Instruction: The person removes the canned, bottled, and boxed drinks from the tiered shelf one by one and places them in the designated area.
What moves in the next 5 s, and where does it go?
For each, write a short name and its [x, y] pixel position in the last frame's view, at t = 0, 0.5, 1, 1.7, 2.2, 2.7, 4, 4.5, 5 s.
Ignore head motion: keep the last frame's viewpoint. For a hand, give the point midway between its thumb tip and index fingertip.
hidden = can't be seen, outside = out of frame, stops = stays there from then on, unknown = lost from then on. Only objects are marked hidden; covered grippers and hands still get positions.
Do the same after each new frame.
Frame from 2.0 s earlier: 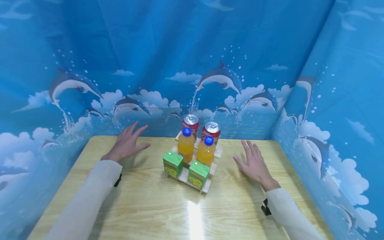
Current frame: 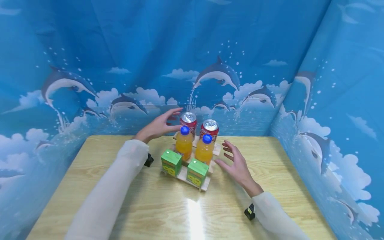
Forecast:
red Coca-Cola can: [188, 123] [188, 123] [189, 123] [188, 123] [184, 119] [173, 120] [140, 128] [133, 134] [126, 140]
left hand: [182, 118] [188, 118] [189, 119] [189, 118] [185, 114] [173, 112] [139, 119] [131, 125] [122, 130]

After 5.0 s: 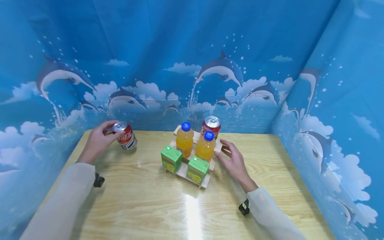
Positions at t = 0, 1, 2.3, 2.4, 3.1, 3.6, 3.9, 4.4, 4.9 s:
red Coca-Cola can: [125, 136] [121, 143] stops
left hand: [120, 126] [116, 132] [116, 125] [118, 124] [134, 116] [149, 113] [157, 109] [170, 107] [183, 108]

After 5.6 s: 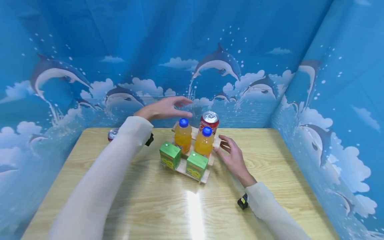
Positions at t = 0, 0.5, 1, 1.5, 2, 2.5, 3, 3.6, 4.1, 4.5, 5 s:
red Coca-Cola can with yellow print: [209, 123] [209, 123] [209, 123] [209, 123] [209, 123] [210, 123] [210, 123] [209, 122] [204, 116] [196, 113] [182, 111]
left hand: [192, 109] [199, 113] [205, 115] [208, 118] [211, 120] [213, 121] [215, 122] [215, 122] [210, 112] [201, 108] [186, 106]

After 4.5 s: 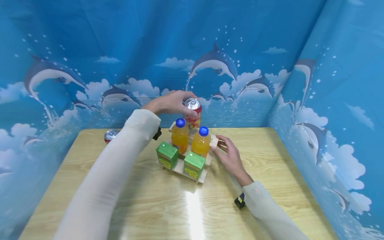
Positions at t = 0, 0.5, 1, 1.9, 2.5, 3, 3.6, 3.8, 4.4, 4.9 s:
red Coca-Cola can with yellow print: [193, 113] [179, 111] [166, 111] [149, 119] [143, 125] [141, 128] [141, 132] [141, 134] stops
left hand: [197, 108] [183, 106] [168, 104] [152, 112] [146, 117] [143, 120] [142, 124] [143, 125] [142, 127] [141, 128]

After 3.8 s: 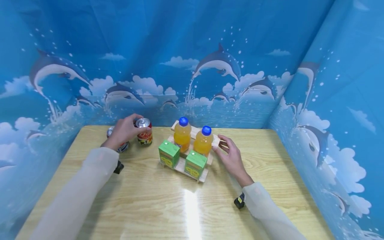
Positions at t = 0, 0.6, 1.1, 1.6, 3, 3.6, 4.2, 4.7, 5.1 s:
left hand: [146, 123] [145, 125] [143, 126] [143, 124] [155, 116] [168, 121] [179, 126] [185, 129] [186, 130]

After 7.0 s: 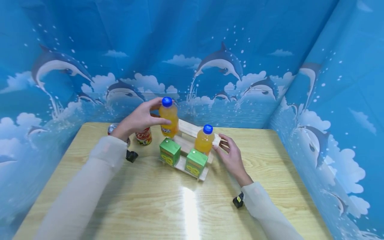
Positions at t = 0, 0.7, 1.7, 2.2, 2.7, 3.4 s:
orange soda bottle with blue cap: [169, 118] [151, 116] [127, 122] [113, 127] [100, 133] [84, 142]
left hand: [170, 111] [152, 108] [127, 112] [112, 116] [99, 121] [81, 131]

